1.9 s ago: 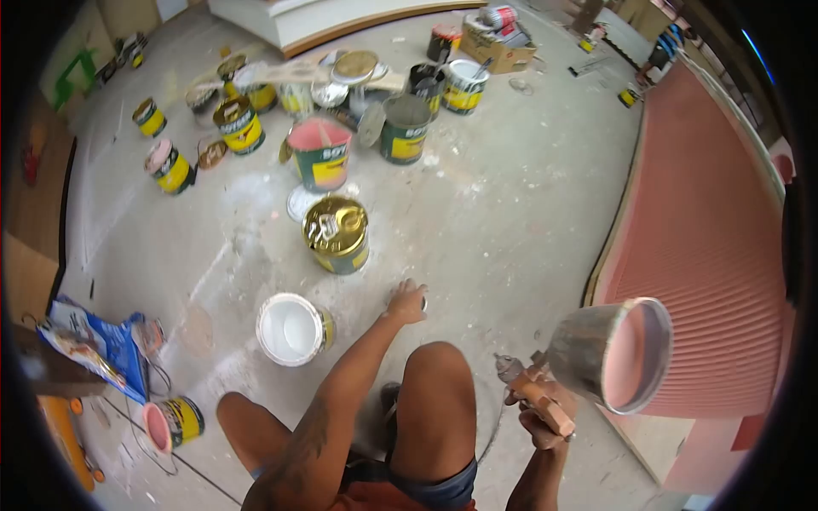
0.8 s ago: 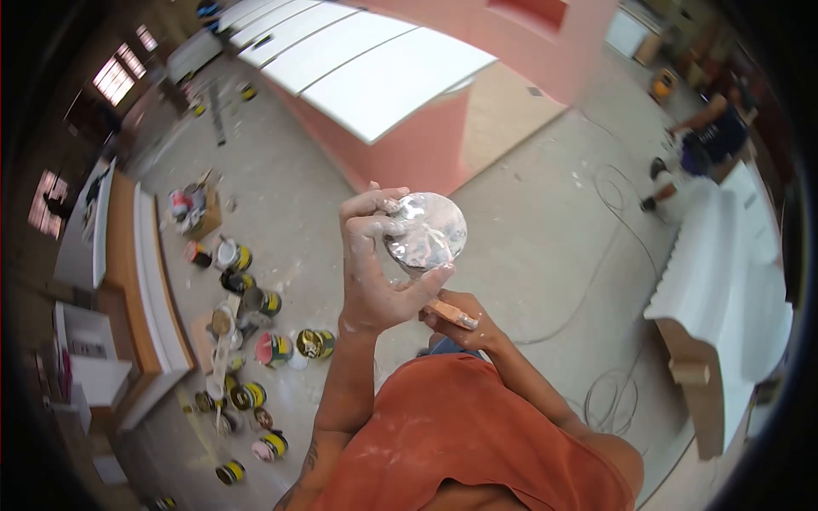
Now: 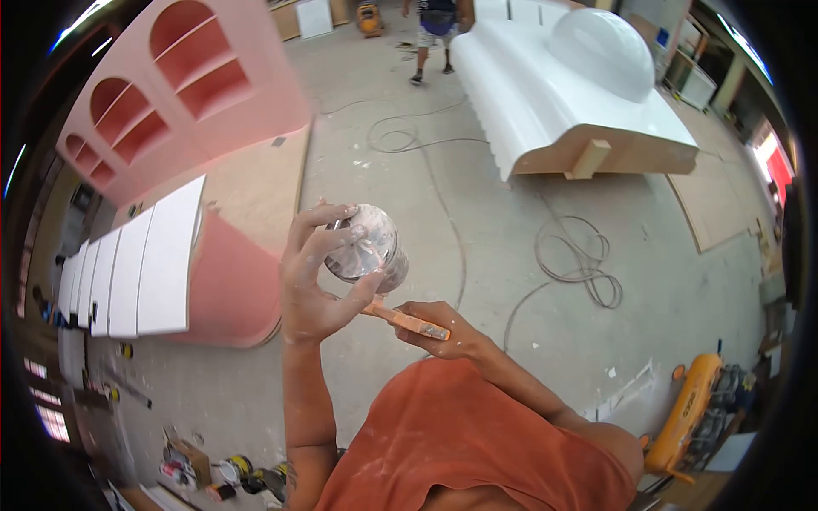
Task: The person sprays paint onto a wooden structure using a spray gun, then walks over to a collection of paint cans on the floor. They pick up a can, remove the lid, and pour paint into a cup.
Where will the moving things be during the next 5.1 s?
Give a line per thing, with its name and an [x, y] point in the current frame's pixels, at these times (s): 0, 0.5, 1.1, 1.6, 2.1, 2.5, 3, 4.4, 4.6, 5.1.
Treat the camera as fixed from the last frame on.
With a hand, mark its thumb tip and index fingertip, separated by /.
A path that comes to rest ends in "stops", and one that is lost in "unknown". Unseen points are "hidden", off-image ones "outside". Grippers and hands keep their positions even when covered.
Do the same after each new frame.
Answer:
orange spray gun with metal cup: [399, 318] [537, 258] [560, 241] [540, 224] [522, 206] [529, 213] [578, 225] [745, 245] stops
paint-stained metal cup lid: [359, 241] [562, 175] [603, 161] [575, 149] [556, 137] [566, 144] [617, 193] [764, 238] [760, 237] [745, 233]
long gray air hose: [514, 317] [595, 254] [593, 234] [565, 214] [545, 202] [569, 266] [611, 283] [725, 249] [733, 246] [738, 238]
left hand: [368, 272]/[358, 238] [560, 205]/[561, 169] [604, 180]/[605, 159] [581, 161]/[580, 148] [560, 145]/[563, 133] [562, 156]/[577, 143] [611, 125]/[617, 134] [741, 227]/[739, 233] [744, 223]/[740, 229] [744, 230]/[741, 231]
right hand: [398, 337]/[392, 320] [539, 274]/[533, 263] [558, 254]/[554, 246] [531, 233]/[531, 232] [516, 214]/[517, 215] [521, 217]/[526, 214] [571, 234]/[572, 231] [741, 250]/[741, 248] stops

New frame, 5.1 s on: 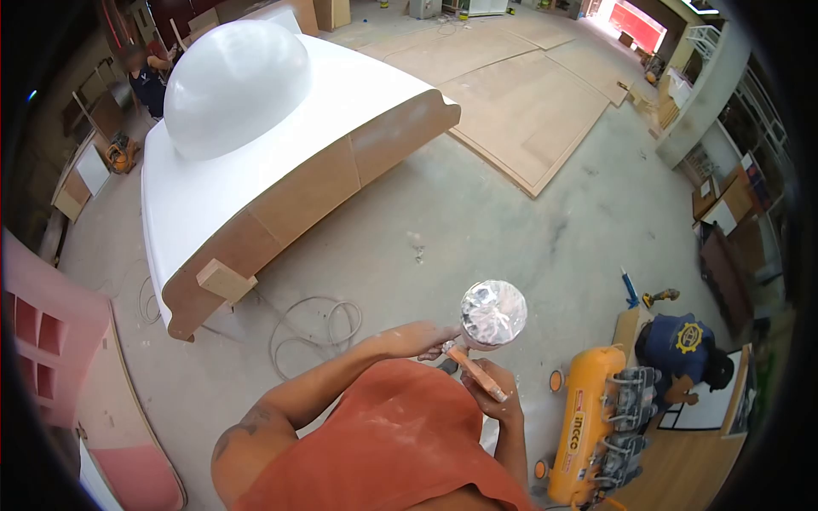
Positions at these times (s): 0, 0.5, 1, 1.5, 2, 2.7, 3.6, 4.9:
orange spray gun with metal cup: [470, 367] [556, 262] [565, 151] [551, 111] [538, 83] [474, 39] [419, 10] [482, 97]
paint-stained metal cup lid: [493, 312] [573, 222] [579, 124] [547, 88] [520, 67] [451, 18] outside [465, 75]
long gray air hose: [441, 363] [536, 281] [570, 180] [459, 134] [534, 89] [485, 63] [447, 86] [507, 160]
left hand: [457, 341]/[437, 356] [544, 235]/[534, 258] [551, 137]/[551, 151] [535, 100]/[538, 113] [525, 79]/[531, 88] [463, 70]/[471, 71] [504, 166]/[503, 173] [535, 213]/[544, 214]
right hand: [463, 384]/[468, 373] [549, 279]/[550, 274] [563, 162]/[559, 156] [555, 119]/[550, 119] [543, 87]/[540, 87] [484, 43]/[474, 45] [427, 13]/[420, 18] [486, 101]/[484, 105]

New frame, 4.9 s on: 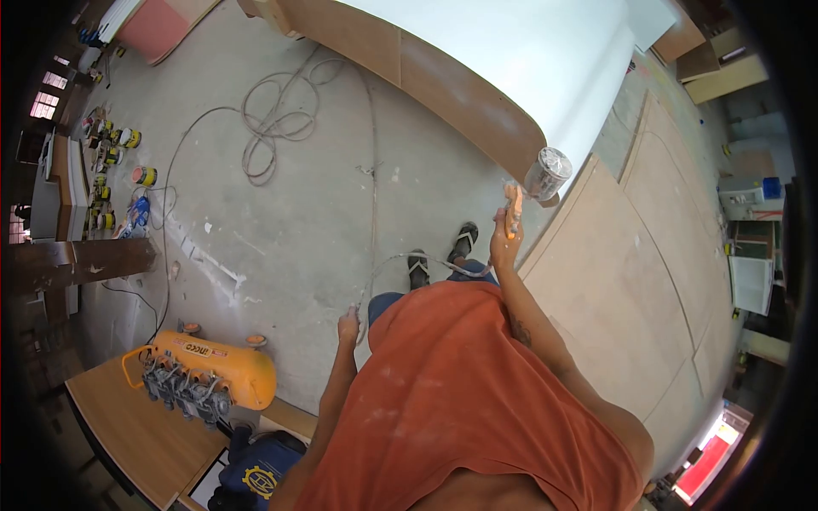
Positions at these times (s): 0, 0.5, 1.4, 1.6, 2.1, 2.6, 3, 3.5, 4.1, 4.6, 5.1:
orange spray gun with metal cup: [515, 202] [512, 195] [530, 227] [536, 232] [534, 261] [520, 281] [485, 237] [441, 190] [452, 210] [442, 246] [441, 300]
paint-stained metal cup lid: [555, 164] [553, 154] [569, 192] [579, 200] [575, 229] [563, 251] [531, 208] [485, 181] [497, 208] [487, 232] [484, 253]
long gray air hose: [409, 255] [408, 258] [418, 262] [422, 263] [427, 290] [418, 311] [390, 270] [373, 212] [378, 221] [347, 245] [349, 291]
left hand: [352, 303]/[360, 318] [349, 306]/[357, 323] [354, 301]/[359, 319] [353, 296]/[357, 315] [355, 313]/[361, 331] [352, 342]/[354, 357] [322, 317]/[319, 329] [307, 260]/[300, 272] [310, 262]/[304, 275] [311, 271]/[308, 284] [314, 299]/[314, 309]
right hand: [503, 209]/[502, 208] [498, 204]/[498, 212] [515, 233]/[512, 240] [520, 238]/[516, 246] [520, 265]/[514, 269] [507, 287]/[504, 286] [472, 242]/[469, 247] [427, 190]/[429, 191] [436, 210]/[440, 209] [427, 251]/[430, 249] [422, 319]/[431, 304]

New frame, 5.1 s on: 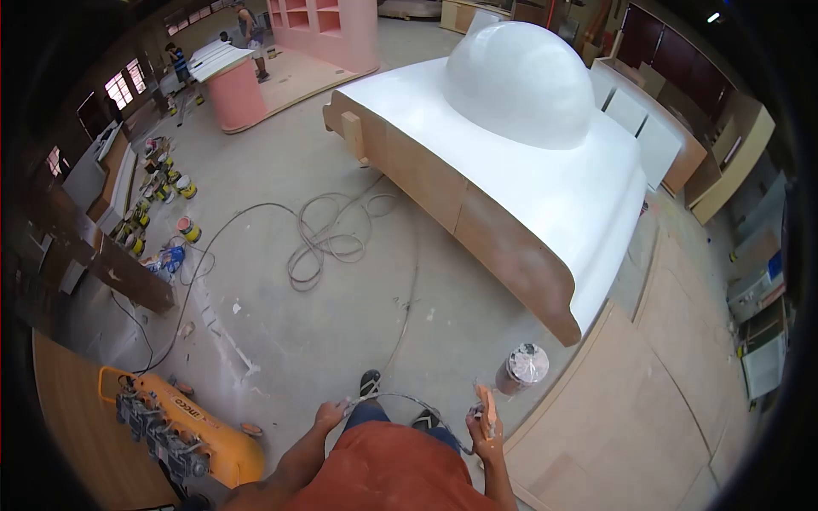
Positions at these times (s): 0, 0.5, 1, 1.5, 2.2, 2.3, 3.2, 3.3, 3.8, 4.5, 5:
orange spray gun with metal cup: [487, 402] [485, 406] [512, 416] [520, 418] [520, 424] [519, 424] [485, 403] [462, 390] [310, 270] [222, 179] [206, 131]
paint-stained metal cup lid: [528, 363] [530, 364] [568, 388] [572, 389] [573, 393] [573, 392] [537, 366] [507, 349] [329, 220] [230, 147] [214, 107]
long gray air hose: [394, 395] [392, 409] [416, 399] [419, 408] [429, 407] [429, 408] [372, 400] [358, 390] [286, 327] [196, 225] [194, 186]
left hand: [349, 399]/[343, 410] [345, 419]/[335, 427] [367, 400]/[362, 411] [359, 408]/[354, 418] [363, 406]/[357, 416] [363, 406]/[356, 416] [336, 418]/[336, 427] [324, 413]/[326, 424] [281, 372]/[291, 387] [187, 261]/[191, 276] [194, 239]/[199, 247]
right hand: [469, 418]/[477, 406] [470, 419]/[475, 403] [486, 431]/[491, 423] [503, 427]/[502, 422] [504, 430]/[502, 426] [503, 431]/[501, 427] [464, 418]/[481, 395] [443, 404]/[460, 379] [299, 291]/[309, 272] [216, 189]/[219, 186] [203, 137]/[205, 137]

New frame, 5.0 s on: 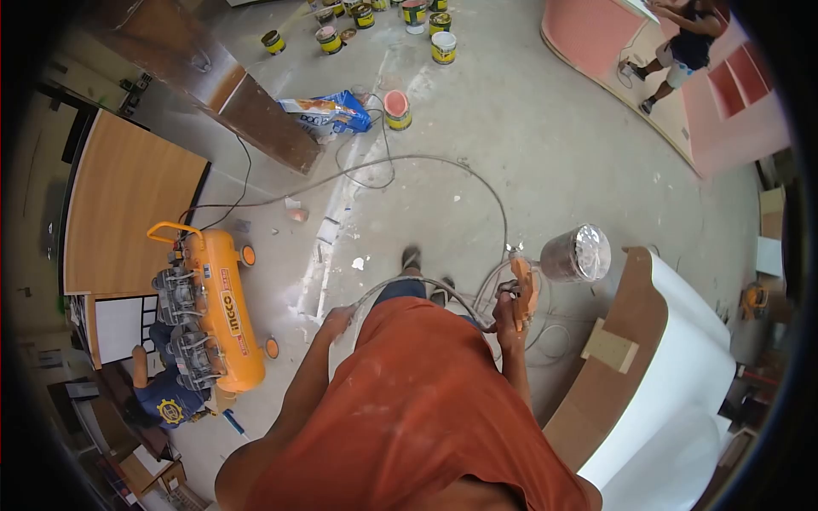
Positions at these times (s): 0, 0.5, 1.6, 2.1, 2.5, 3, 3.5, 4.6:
orange spray gun with metal cup: [524, 280] [564, 134] [688, 115] [689, 142] [683, 169] [673, 194] [669, 215] [639, 226]
paint-stained metal cup lid: [592, 252] [616, 115] [713, 126] [712, 158] [703, 186] [691, 205] [689, 226] [655, 225]
long gray air hose: [415, 277] [459, 147] [659, 78] [671, 110] [672, 126] [660, 162] [656, 172] [620, 220]
left hand: [354, 304]/[353, 322] [412, 174]/[405, 191] [644, 57]/[637, 55] [666, 98]/[660, 95] [675, 110]/[670, 105] [654, 136]/[648, 133] [652, 162]/[646, 159] [628, 204]/[623, 199]
right hand: [504, 293]/[509, 281] [546, 139]/[553, 137] [682, 109]/[684, 114] [684, 134]/[683, 139] [677, 160]/[676, 164] [668, 189]/[668, 189] [655, 215]/[654, 215] [644, 223]/[641, 223]

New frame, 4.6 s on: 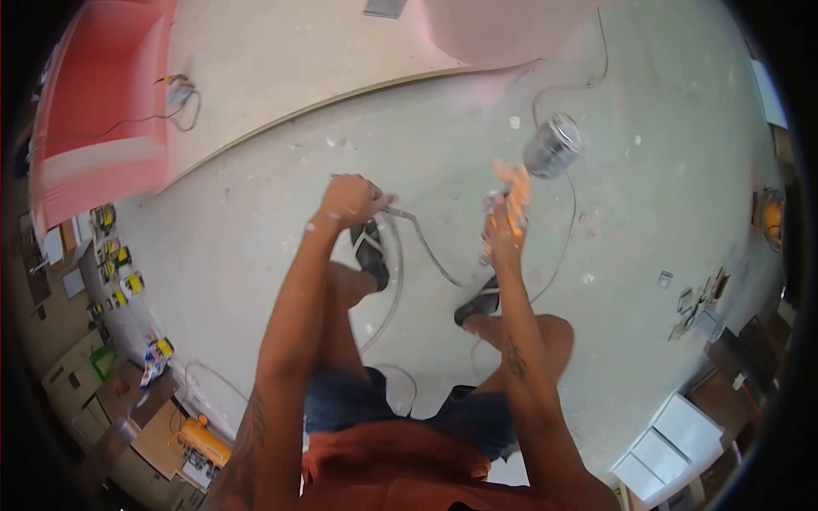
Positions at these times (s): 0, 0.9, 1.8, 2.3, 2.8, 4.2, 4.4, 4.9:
orange spray gun with metal cup: [515, 189] [504, 123] [520, 146] [528, 155] [547, 146] stops
paint-stained metal cup lid: [567, 133] [540, 101] [558, 131] [567, 141] [588, 135] stops
long gray air hose: [428, 249] [431, 192] [438, 192] [445, 191] [453, 181] stops
left hand: [418, 166]/[391, 172] [403, 133]/[393, 130] [406, 124]/[396, 120] [399, 126]/[387, 122] stops
right hand: [522, 165]/[515, 171] [491, 126]/[487, 130] [507, 146]/[500, 149] [513, 155]/[509, 156] [531, 144]/[527, 148] stops

